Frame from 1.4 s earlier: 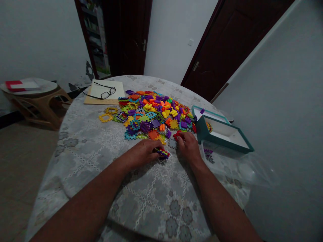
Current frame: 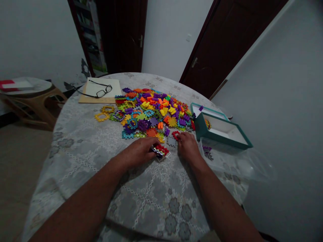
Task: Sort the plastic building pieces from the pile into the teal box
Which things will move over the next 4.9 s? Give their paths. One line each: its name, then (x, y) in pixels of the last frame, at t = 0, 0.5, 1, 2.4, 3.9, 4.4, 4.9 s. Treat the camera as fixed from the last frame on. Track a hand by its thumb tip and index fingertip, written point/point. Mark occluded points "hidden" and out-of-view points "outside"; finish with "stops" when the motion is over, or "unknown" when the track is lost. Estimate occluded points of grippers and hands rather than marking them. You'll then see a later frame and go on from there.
stack of purple, yellow and red pieces: (160, 151) (160, 151) (160, 149) (161, 148) hidden hidden (217, 127)
red toothed piece: (176, 135) (168, 144) (163, 146) hidden hidden hidden hidden
left hand: (155, 154)/(159, 149) (155, 154)/(158, 151) (155, 154)/(156, 147) (155, 153)/(162, 146) (158, 142)/(160, 137) (159, 143)/(161, 140) (159, 143)/(161, 140)
right hand: (180, 140)/(176, 137) (171, 146)/(168, 146) (167, 150)/(163, 149) (164, 154)/(159, 143) unknown

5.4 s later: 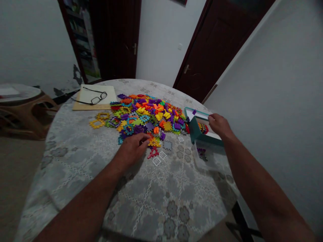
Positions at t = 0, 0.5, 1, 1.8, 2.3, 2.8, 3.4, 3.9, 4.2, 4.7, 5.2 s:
stack of yellow and red triangle pieces: (155, 143) (155, 143) (158, 142) (155, 150) (156, 152) stops
left hand: (149, 141)/(152, 139) (151, 156)/(152, 149) (149, 152)/(152, 151) (148, 152)/(153, 149) (150, 153)/(152, 152) (147, 153)/(150, 152) (152, 152)/(152, 153) (149, 152)/(151, 153) stops
right hand: (208, 118)/(206, 119) (159, 151)/(157, 142) (162, 146)/(161, 136) (160, 154)/(156, 146) (162, 151)/(159, 145) (164, 144)/(162, 141) (169, 146)/(165, 144) (174, 143)/(170, 137) (177, 142)/(175, 133) (170, 152)/(171, 150) (171, 152)/(172, 154)

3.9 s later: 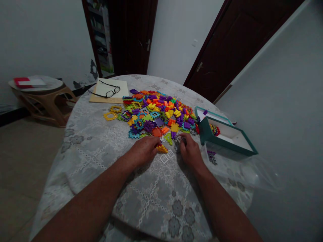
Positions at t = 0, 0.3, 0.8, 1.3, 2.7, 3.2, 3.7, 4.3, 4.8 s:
lime green triangle piece: (169, 138) (169, 138) (169, 138) (169, 138) (172, 137) (161, 147) (160, 146) (160, 148) (170, 147)
right hand: (182, 142)/(179, 136) (186, 141)/(184, 132) (178, 150)/(179, 149) (179, 151)/(179, 153) (179, 140)/(175, 133) (169, 147)/(164, 145) (170, 147)/(165, 146) (167, 148)/(163, 145) (170, 150)/(168, 146)

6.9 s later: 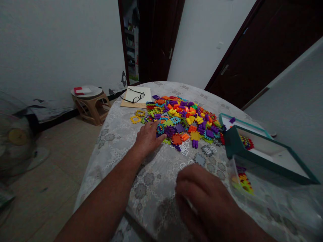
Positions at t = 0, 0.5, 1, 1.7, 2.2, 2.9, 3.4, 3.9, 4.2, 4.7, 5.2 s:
stack of orange, red and purple pieces: (177, 139) (182, 142) (188, 144) (180, 149) (186, 147) (174, 145) (175, 149) (176, 149) (172, 144) (176, 151) (177, 152)
left hand: (164, 135)/(160, 122) (173, 151)/(177, 139) (169, 144)/(175, 136) (159, 136)/(161, 125) (173, 143)/(175, 142) (169, 145)/(173, 141) (170, 150)/(175, 150) (171, 151)/(175, 151) (169, 146)/(172, 145) (172, 154)/(175, 153) (172, 154)/(175, 154)
right hand: (182, 199)/(173, 201) (188, 153)/(188, 141) (188, 149)/(187, 143) (180, 157)/(181, 148) (187, 153)/(185, 148) (186, 149)/(187, 140) (188, 148)/(187, 147) (192, 149)/(186, 145) (193, 150)/(190, 146) (191, 147)/(191, 137) (188, 154)/(182, 149)

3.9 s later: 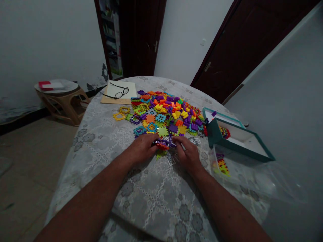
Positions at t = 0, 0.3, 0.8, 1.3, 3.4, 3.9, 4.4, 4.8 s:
stack of orange, red and purple pieces: (162, 144) (159, 140) (162, 146) (163, 147) hidden hidden (237, 136) (234, 134)
left hand: (157, 146)/(161, 146) (155, 142)/(158, 140) (158, 149)/(162, 148) (158, 149)/(161, 149) (151, 132)/(151, 133) (152, 133)/(151, 134) (152, 132)/(151, 133) (145, 124)/(143, 124)
right hand: (177, 143)/(172, 139) (178, 144)/(176, 140) (177, 141)/(176, 132) (173, 148)/(168, 144) unknown

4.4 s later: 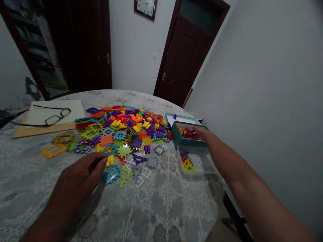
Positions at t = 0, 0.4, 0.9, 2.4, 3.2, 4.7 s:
stack of orange, red and purple pieces: (194, 134) (191, 132) (186, 135) stops
stack of purple and blue square pieces: hidden (96, 164) (96, 164) (130, 173) (131, 179) (90, 149)
light blue square piece: (112, 174) (112, 174) (112, 174) (124, 170) hidden (107, 177)
left hand: (106, 160)/(107, 160) (92, 154)/(93, 153) (69, 157)/(74, 152) (121, 177)/(122, 177) (119, 184)/(129, 183) (76, 158)/(78, 153)
right hand: (190, 127)/(189, 131) (187, 127)/(187, 131) (156, 134)/(158, 133) (132, 175)/(130, 170) (133, 180)/(129, 178) (111, 171)/(108, 160)

